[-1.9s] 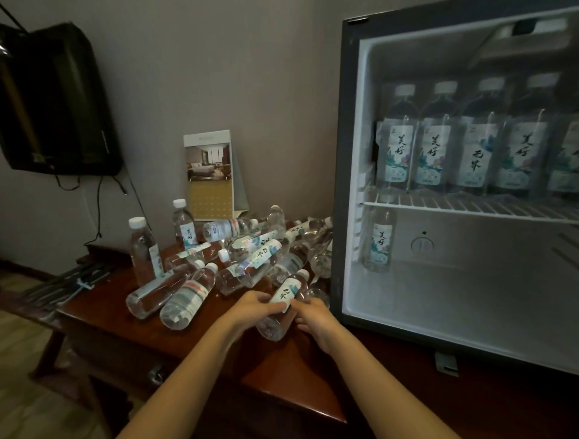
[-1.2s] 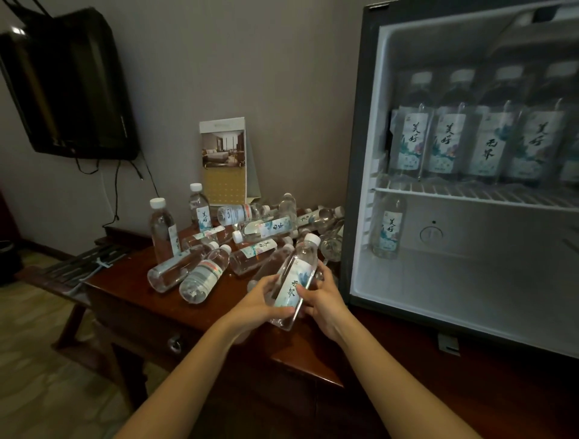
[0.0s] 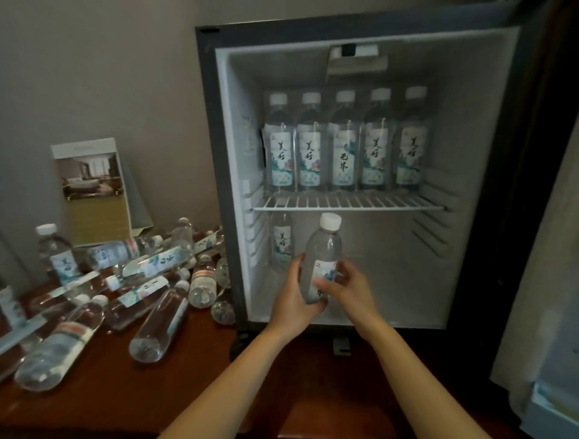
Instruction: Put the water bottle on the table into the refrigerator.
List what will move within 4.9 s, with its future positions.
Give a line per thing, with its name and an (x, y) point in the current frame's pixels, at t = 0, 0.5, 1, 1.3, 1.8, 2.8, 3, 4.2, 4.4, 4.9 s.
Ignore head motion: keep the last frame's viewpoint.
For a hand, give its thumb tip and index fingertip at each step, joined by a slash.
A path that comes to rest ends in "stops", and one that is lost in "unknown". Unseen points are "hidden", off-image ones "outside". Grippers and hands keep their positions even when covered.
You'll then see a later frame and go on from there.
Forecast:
clear water bottle with white and teal label: (321, 262) (309, 244) (307, 238) stops
clear water bottle with white and teal label: (161, 323) (161, 323) (161, 323) (161, 323) (161, 323) (151, 338) (152, 347) (329, 262) (327, 256) (336, 242)
left hand: (330, 299)/(310, 255) (313, 271)/(305, 255) (294, 274)/(294, 255) (296, 272)/(293, 247) (262, 287)/(268, 286) (152, 340)/(138, 349) (147, 349)/(141, 346) (334, 296)/(315, 250) (334, 288)/(316, 247) (332, 264)/(325, 245)
right hand: (314, 283)/(320, 259) (300, 256)/(319, 231) (300, 245)/(315, 227) (300, 256)/(320, 230) (281, 269)/(276, 270) (164, 337)/(161, 333) (158, 338)/(160, 323) (322, 277)/(326, 252) (324, 270)/(327, 250) (330, 249)/(339, 239)

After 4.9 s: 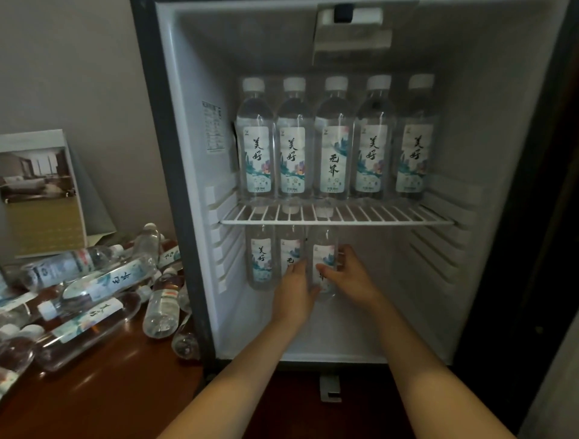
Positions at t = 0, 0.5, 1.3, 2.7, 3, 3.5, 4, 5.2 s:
clear water bottle with white and teal label: (164, 306) (164, 306) (164, 306) (161, 327) (143, 348) (124, 336) (226, 325) (354, 268)
left hand: (320, 283)/(312, 259) (308, 280)/(313, 252) (289, 309)/(292, 288) (141, 348)/(130, 336) (106, 399)/(103, 364) (112, 417)/(94, 336) (231, 407)/(207, 320) (345, 292)/(341, 269)
right hand: (318, 265)/(328, 253) (315, 258)/(325, 246) (320, 271)/(315, 275) (147, 345)/(137, 353) (110, 377)/(126, 348) (102, 393)/(129, 320) (220, 381)/(231, 317) (350, 287)/(361, 265)

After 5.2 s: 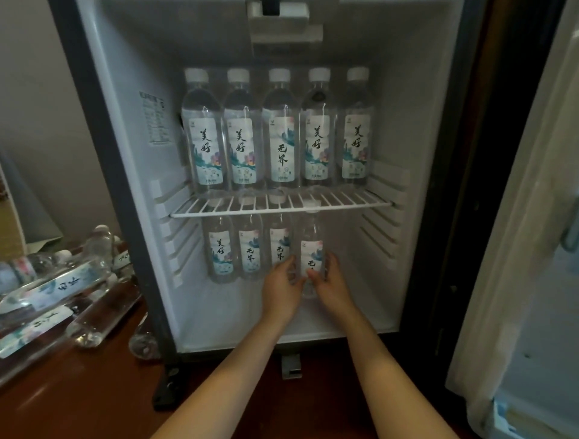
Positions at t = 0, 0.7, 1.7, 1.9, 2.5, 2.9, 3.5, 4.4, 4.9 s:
clear water bottle with white and teal label: (311, 253) (309, 240) stops
clear water bottle with white and teal label: (145, 339) (145, 339) (145, 339) (145, 339) (130, 340) (70, 395) (21, 408) (293, 278) (331, 254)
left hand: (303, 276)/(299, 255) (300, 273)/(295, 250) (118, 314)/(133, 312) (131, 321)/(124, 320) (136, 337)/(120, 328) (77, 436)/(78, 395) outside/(30, 373) (313, 319)/(294, 269) (339, 286)/(328, 250)
right hand: (308, 271)/(318, 250) (308, 257)/(313, 237) (183, 335)/(176, 345) (142, 351)/(137, 361) (121, 378)/(115, 385) (83, 370)/(125, 357) (19, 437)/(76, 340) (285, 302)/(308, 266) (326, 269)/(339, 249)

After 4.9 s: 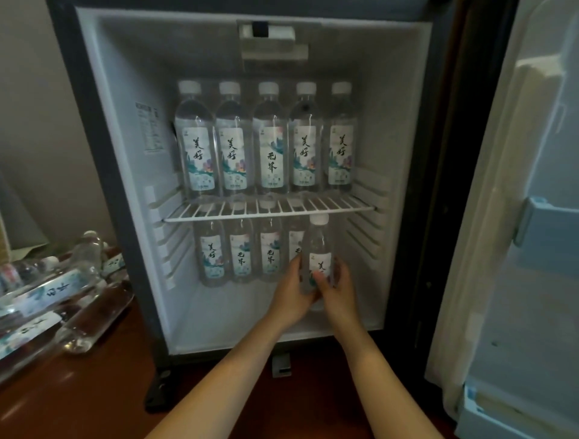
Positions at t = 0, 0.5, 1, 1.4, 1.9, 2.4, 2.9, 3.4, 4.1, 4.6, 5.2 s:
clear water bottle with white and teal label: (318, 256) (330, 246) (328, 241) stops
clear water bottle with white and teal label: (95, 316) (95, 316) (95, 316) (95, 316) (95, 316) (90, 314) (123, 310) (118, 343) (67, 372) (156, 338) (232, 282)
left hand: (327, 287)/(316, 252) (309, 276)/(312, 248) (308, 278)/(313, 242) (291, 281)/(299, 264) (116, 342)/(130, 338) (74, 342)/(67, 324) (72, 339)/(66, 316) (80, 359)/(91, 344) (48, 360)/(67, 354) (142, 342)/(138, 314) (235, 290)/(224, 262)
right hand: (314, 271)/(326, 251) (323, 266)/(336, 256) (323, 258)/(335, 249) (322, 260)/(323, 258) (169, 334)/(161, 343) (76, 339)/(79, 337) (94, 305)/(142, 295) (101, 339)/(138, 322) (39, 398)/(49, 378) (140, 387)/(153, 324) (222, 309)/(228, 274)

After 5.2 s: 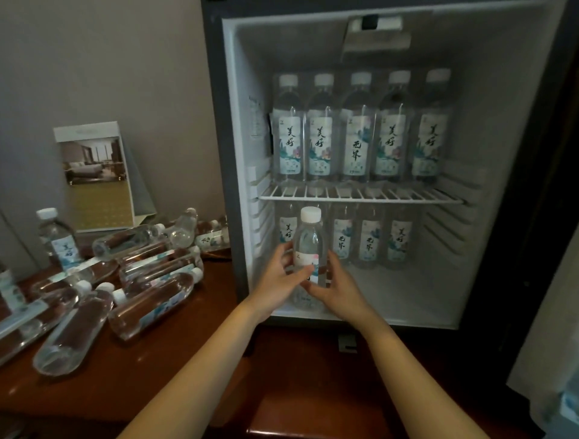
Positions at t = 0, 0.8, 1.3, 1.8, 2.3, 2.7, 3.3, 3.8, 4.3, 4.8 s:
clear water bottle with white and teal label: (310, 259) (291, 243) (285, 238) stops
clear water bottle with white and teal label: (155, 305) (155, 305) (155, 305) (155, 305) (165, 295) (164, 298) (168, 298) (228, 288) (333, 267) (328, 258)
left hand: (312, 266)/(302, 241) (288, 255)/(279, 238) (295, 260)/(276, 243) (291, 279)/(286, 260) (160, 306)/(155, 289) (154, 316)/(139, 288) (160, 318)/(148, 300) (243, 321)/(218, 268) (347, 299)/(321, 249) (337, 289)/(318, 246)
right hand: (300, 281)/(308, 251) (284, 261)/(293, 241) (279, 254)/(287, 237) (295, 257)/(301, 245) (201, 286)/(193, 290) (174, 305)/(178, 298) (179, 282)/(188, 268) (222, 285)/(225, 235) (331, 269)/(340, 231) (323, 264)/(334, 237)

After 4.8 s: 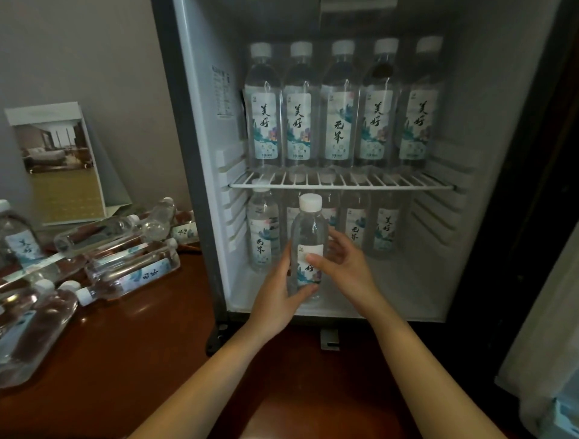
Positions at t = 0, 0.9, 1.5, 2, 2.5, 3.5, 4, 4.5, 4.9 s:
clear water bottle with white and teal label: (309, 250) (295, 232) (295, 231) (296, 227) (294, 232) stops
clear water bottle with white and teal label: (33, 336) (33, 336) (33, 336) (33, 336) (33, 336) (37, 331) (59, 344) (65, 357) (75, 335)
left hand: (319, 283)/(298, 237) (294, 262)/(279, 227) (294, 257)/(279, 223) (299, 264)/(284, 229) (222, 287)/(235, 276) (46, 333)/(5, 333) (70, 342)/(47, 327) (72, 376)/(73, 355) (87, 391)/(66, 322)
right hand: (303, 257)/(315, 227) (290, 241)/(305, 221) (292, 237)/(303, 220) (288, 242)/(307, 228) (273, 258)/(268, 260) (86, 336)/(77, 342) (90, 318)/(100, 313) (58, 352)/(68, 332) (64, 361)/(88, 308)

